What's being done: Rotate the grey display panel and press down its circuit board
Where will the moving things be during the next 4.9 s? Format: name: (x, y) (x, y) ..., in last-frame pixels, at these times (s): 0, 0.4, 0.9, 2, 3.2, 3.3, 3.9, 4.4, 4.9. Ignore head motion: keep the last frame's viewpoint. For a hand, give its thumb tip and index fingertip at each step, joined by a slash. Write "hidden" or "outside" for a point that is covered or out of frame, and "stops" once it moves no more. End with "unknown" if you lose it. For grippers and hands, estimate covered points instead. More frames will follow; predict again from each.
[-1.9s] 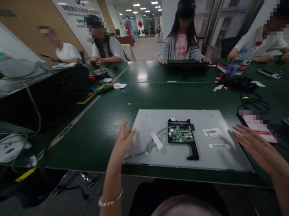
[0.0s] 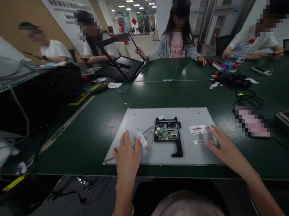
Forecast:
grey display panel: (169, 134) (167, 135) (159, 133) (123, 134) (125, 137) stops
green circuit board in black bracket: (167, 132) (167, 132) (159, 130) (119, 132) (98, 132) (101, 132) (101, 135) stops
long white tape strip: (142, 139) (142, 139) (142, 139) (142, 139) (142, 139) (142, 139) (70, 144) (65, 128) (64, 128)
left hand: (138, 140)/(129, 132) (167, 143)/(162, 130) (179, 146)/(178, 136) (134, 139)/(130, 132) (110, 138)/(109, 134) (115, 139)/(114, 135) (78, 135)/(77, 133) (67, 122)/(66, 120) (104, 118)/(105, 116)
right hand: (208, 142)/(206, 130) (196, 144)/(193, 131) (186, 144)/(182, 131) (150, 153)/(148, 137) (146, 155)/(144, 140) stops

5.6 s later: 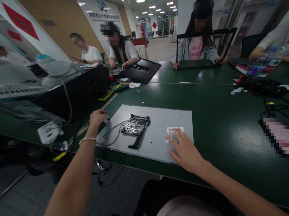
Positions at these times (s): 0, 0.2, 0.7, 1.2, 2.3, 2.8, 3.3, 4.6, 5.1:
grey display panel: (150, 132) (150, 132) (150, 132) (150, 132) (153, 133) (155, 134) (163, 138) (182, 142) (195, 143)
left hand: (106, 116)/(106, 115) (107, 113)/(106, 110) (123, 113)/(121, 109) (119, 114)/(119, 112) (118, 113)/(118, 111) (120, 114)/(120, 112) (124, 113)/(125, 112) (139, 119)/(140, 117) (150, 120)/(151, 117)

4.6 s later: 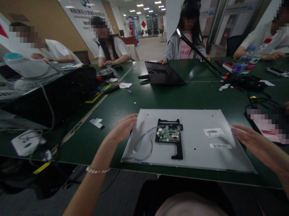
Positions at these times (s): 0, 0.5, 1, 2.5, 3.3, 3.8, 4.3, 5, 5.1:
grey display panel: (183, 138) (196, 138) (197, 139) (201, 139) stops
green circuit board in black bracket: (169, 133) (169, 133) (169, 133) (188, 134) (194, 133) stops
left hand: (137, 118)/(138, 116) (150, 118)/(150, 116) (151, 119)/(151, 117) (183, 150)/(185, 118) (189, 148)/(190, 118) (170, 133)/(164, 117) (172, 135)/(166, 121) (175, 147)/(172, 126) (175, 148)/(173, 128)
right hand: (244, 132)/(236, 127) (254, 133)/(245, 126) unknown

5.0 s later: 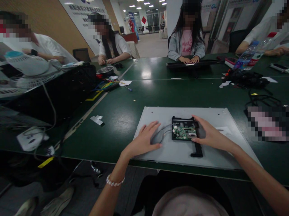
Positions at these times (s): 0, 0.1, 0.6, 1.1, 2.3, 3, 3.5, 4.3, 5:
short white tape piece: (99, 117) (99, 117) (99, 117) (99, 117) (97, 119) (168, 114) (179, 116) (180, 116) (176, 117)
left hand: (161, 144)/(161, 124) (161, 145)/(161, 125) (160, 142)/(161, 126) (160, 141)/(162, 128) (100, 119)/(97, 122) (164, 118)/(164, 119) (176, 118)/(176, 120) (178, 119)/(178, 118) (170, 112)/(171, 111)

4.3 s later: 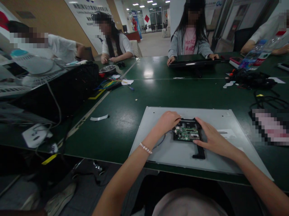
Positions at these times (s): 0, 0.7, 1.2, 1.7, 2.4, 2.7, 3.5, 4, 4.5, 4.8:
long white tape strip: (99, 118) (99, 118) (108, 120) (115, 122) (160, 135) (163, 134) (161, 132) (159, 138) stops
left hand: (180, 120)/(180, 120) (172, 114)/(172, 112) unknown
right hand: (195, 140)/(196, 118) (196, 139)/(198, 118) (200, 134)/(200, 117) (201, 134)/(201, 116) (170, 151)/(159, 138) (166, 146)/(160, 134) (165, 144)/(160, 144) (162, 149)/(158, 149) (162, 158)/(157, 151) (160, 179)/(159, 153)

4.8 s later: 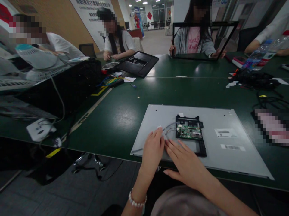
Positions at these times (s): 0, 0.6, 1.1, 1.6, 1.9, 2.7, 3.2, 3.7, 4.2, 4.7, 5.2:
left hand: (162, 138)/(164, 130) (165, 139)/(166, 130) (150, 131)/(147, 122) (151, 131)/(148, 124) (151, 131)/(147, 123) (151, 130)/(146, 122) (145, 128)/(140, 119) (141, 126)/(137, 116) (144, 127)/(141, 117) (162, 135)/(164, 130) (165, 135)/(165, 129)
right hand: (164, 172)/(164, 147) (215, 151)/(208, 136) (240, 144)/(239, 133) (235, 147)/(234, 134) (235, 147)/(234, 134) (239, 145)/(240, 134) (236, 142)/(236, 130) (233, 140)/(234, 129) (235, 138)/(233, 128) (216, 129)/(212, 121) (219, 131)/(216, 122)

